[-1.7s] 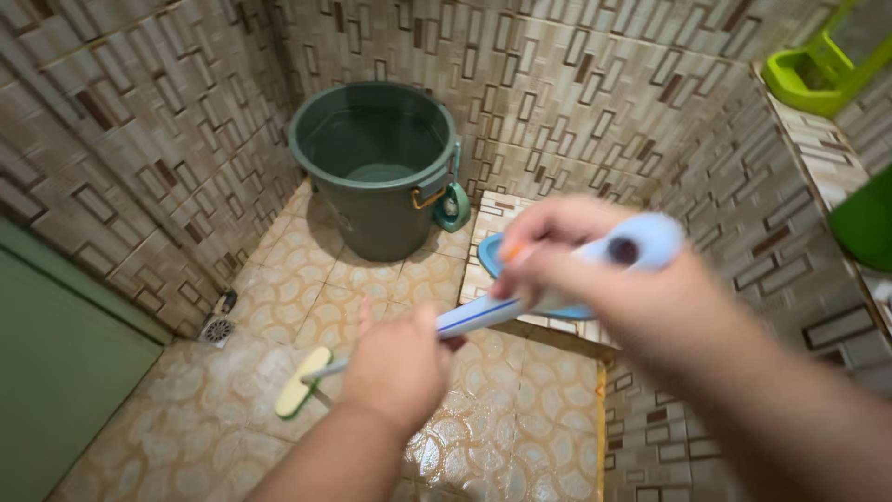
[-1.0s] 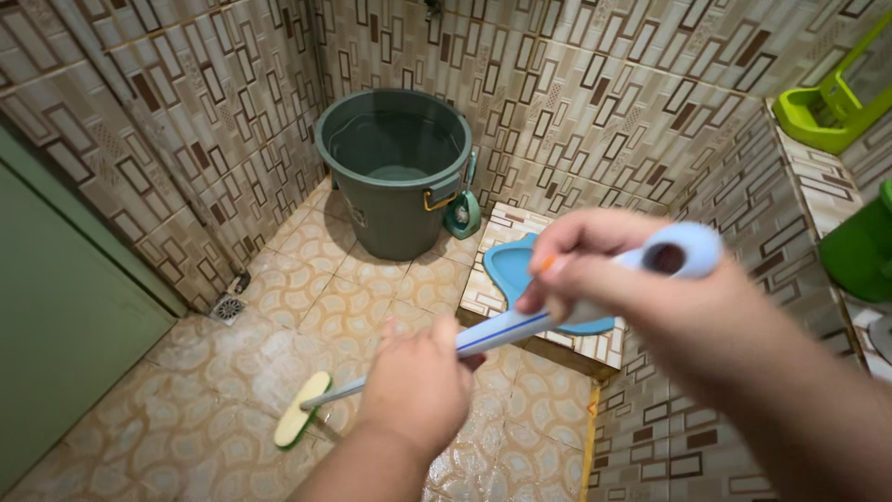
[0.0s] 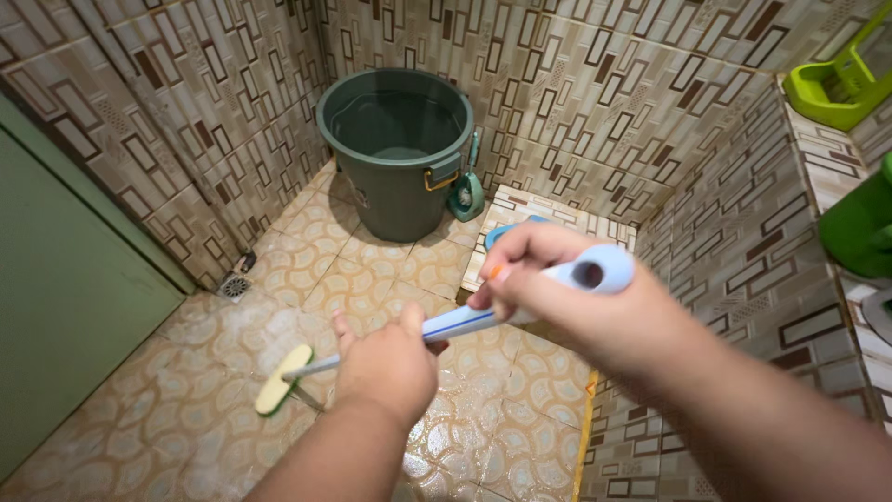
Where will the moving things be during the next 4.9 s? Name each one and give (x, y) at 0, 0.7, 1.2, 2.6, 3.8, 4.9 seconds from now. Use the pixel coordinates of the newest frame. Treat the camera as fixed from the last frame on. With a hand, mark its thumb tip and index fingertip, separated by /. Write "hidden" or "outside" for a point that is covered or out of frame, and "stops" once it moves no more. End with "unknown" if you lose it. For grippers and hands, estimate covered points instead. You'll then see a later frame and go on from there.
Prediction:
long-handled floor scrub brush: (440, 326) (442, 335) (649, 365) (639, 366) (632, 370) (673, 377)
left hand: (431, 340)/(422, 339) (429, 351)/(431, 349) (596, 373)/(607, 373) (577, 376)/(588, 371) (579, 383)/(583, 369) (619, 377)/(629, 375)
right hand: (508, 282)/(498, 289) (510, 295)/(501, 305) (810, 322)/(788, 325) (789, 330)/(762, 329) (803, 316)/(773, 318) (847, 332)/(823, 338)

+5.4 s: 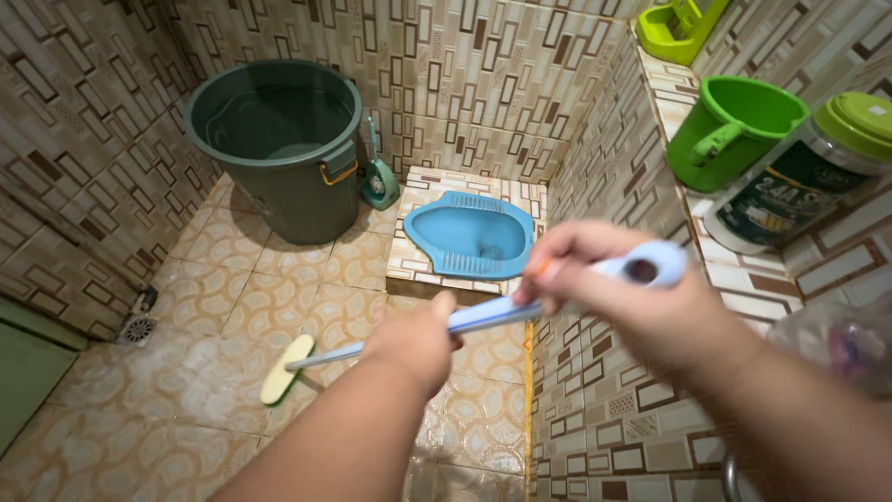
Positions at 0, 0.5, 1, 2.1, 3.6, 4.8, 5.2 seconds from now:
long-handled floor scrub brush: (468, 318) (522, 289) (508, 305) (535, 282) (531, 291) (506, 288) (457, 309)
left hand: (447, 333)/(452, 333) (493, 314)/(503, 301) (475, 322)/(486, 316) (515, 316)/(512, 298) (505, 336)/(512, 309) (487, 319)/(492, 306) (430, 327)/(448, 322)
right hand: (551, 277)/(535, 281) (651, 178)/(628, 186) (614, 226)/(598, 228) (667, 159)/(644, 159) (678, 151)/(648, 158) (620, 178)/(601, 183) (538, 236)/(527, 233)

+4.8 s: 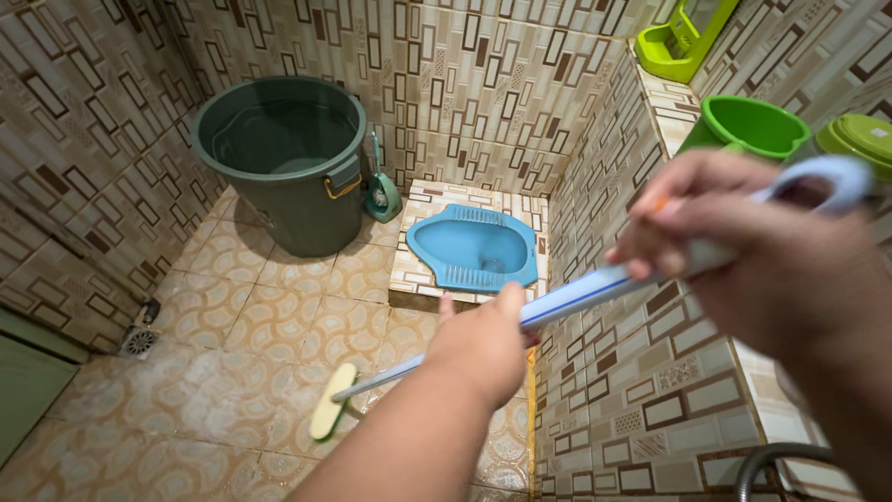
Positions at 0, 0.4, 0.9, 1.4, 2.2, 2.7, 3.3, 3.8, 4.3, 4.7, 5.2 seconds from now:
long-handled floor scrub brush: (539, 310) (488, 328) (507, 297) (483, 309) (499, 300) (478, 319) (447, 336) (453, 318) (483, 307) (465, 317) (429, 334)
left hand: (512, 339)/(517, 325) (454, 344)/(472, 340) (485, 327)/(488, 315) (463, 335)/(469, 329) (483, 329)/(478, 316) (462, 339)/(467, 329) (438, 354)/(438, 339) (441, 335)/(445, 333) (461, 330)/(473, 324) (457, 339)/(461, 328) (410, 355)/(424, 345)
right hand: (669, 209)/(650, 213) (582, 261)/(571, 258) (629, 182)/(609, 189) (579, 214)/(568, 223) (597, 184)/(581, 194) (570, 227)/(554, 238) (523, 269)/(508, 277) (536, 249)/(522, 250) (593, 202)/(575, 202) (555, 231)/(542, 237) (505, 277)/(490, 282)

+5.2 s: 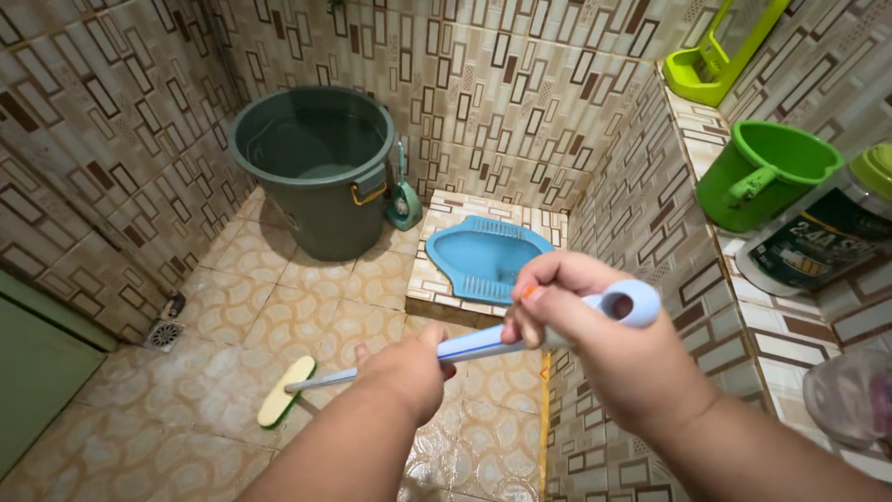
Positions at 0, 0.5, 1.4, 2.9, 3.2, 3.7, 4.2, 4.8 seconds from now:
long-handled floor scrub brush: (457, 349) (461, 353) (434, 354) (572, 337) (558, 346) (605, 345) (565, 352) (539, 361)
left hand: (434, 368)/(448, 359) (443, 373)/(445, 371) (418, 373)/(425, 356) (540, 362)/(545, 351) (522, 368)/(530, 362) (563, 370)/(574, 364) (542, 378)/(541, 362) (507, 386)/(504, 371)
right hand: (539, 296)/(524, 300) (549, 284)/(536, 292) (503, 287)/(491, 301) (702, 257)/(680, 261) (679, 279)/(664, 279) (764, 266)/(746, 269) (687, 294)/(669, 302) (641, 317)/(628, 325)

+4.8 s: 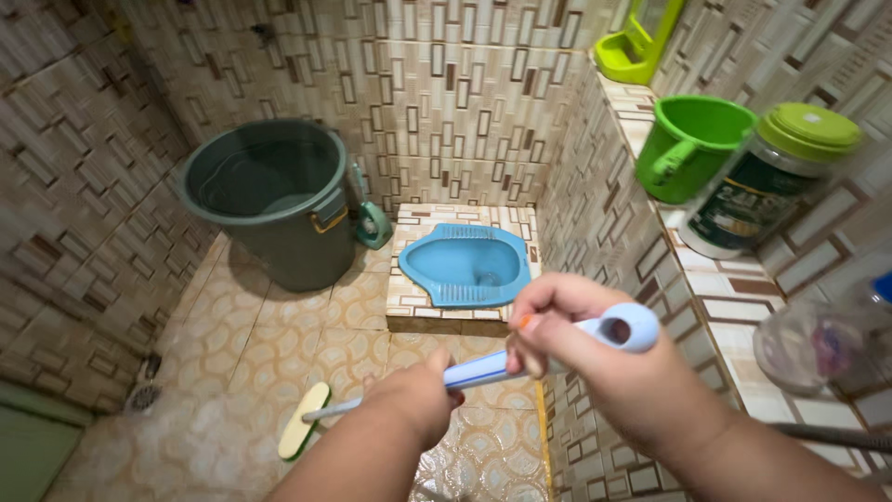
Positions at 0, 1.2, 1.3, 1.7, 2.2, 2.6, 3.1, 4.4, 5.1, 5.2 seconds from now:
long-handled floor scrub brush: (466, 374) (495, 340) (471, 356) (493, 331) (445, 356) (465, 341) (497, 318) (509, 317) (485, 323) (459, 340)
left hand: (453, 400)/(450, 384) (494, 370)/(480, 348) (469, 384)/(458, 362) (492, 362)/(480, 344) (446, 379)/(433, 364) (471, 369)/(458, 359) (507, 348)/(476, 345) (519, 341)/(487, 340) (502, 348)/(469, 346) (473, 360)/(447, 359)
right hand: (531, 321)/(522, 330) (568, 251)/(558, 254) (534, 295)/(526, 301) (562, 232)/(553, 240) (493, 295)/(486, 305) (526, 265)/(518, 271) (554, 207)/(539, 211) (589, 210)/(577, 214) (564, 212)/(548, 220) (530, 244)/(522, 251)

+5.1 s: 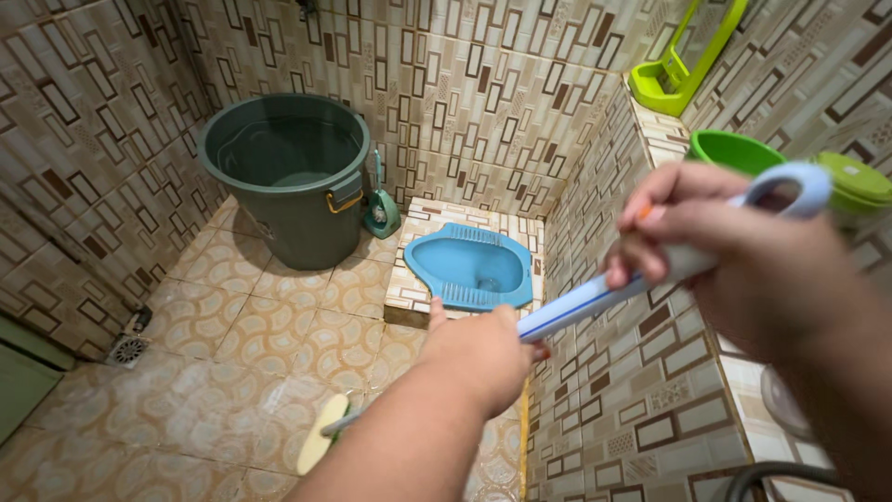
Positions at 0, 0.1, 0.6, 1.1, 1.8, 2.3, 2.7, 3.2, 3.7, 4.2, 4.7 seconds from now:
long-handled floor scrub brush: (539, 322) (510, 335) (510, 325) (508, 334) (602, 325) (540, 341) (538, 337) (567, 312) (485, 358) (501, 339) (529, 321)
left hand: (544, 349)/(507, 344) (513, 358)/(483, 353) (514, 354)/(478, 348) (513, 361)/(483, 351) (581, 356)/(569, 353) (526, 358)/(513, 357) (531, 362)/(500, 361) (563, 344)/(521, 340) (477, 376)/(466, 372) (493, 359)/(484, 359) (530, 349)/(499, 340)
right hand: (653, 220)/(635, 226) (613, 248)/(601, 254) (597, 221)/(584, 233) (605, 256)/(605, 268) (732, 233)/(709, 239) (640, 291)/(625, 302) (653, 253)/(631, 263) (684, 205)/(661, 217) (563, 295)/(551, 307) (587, 280)/(575, 286) (651, 232)/(630, 237)

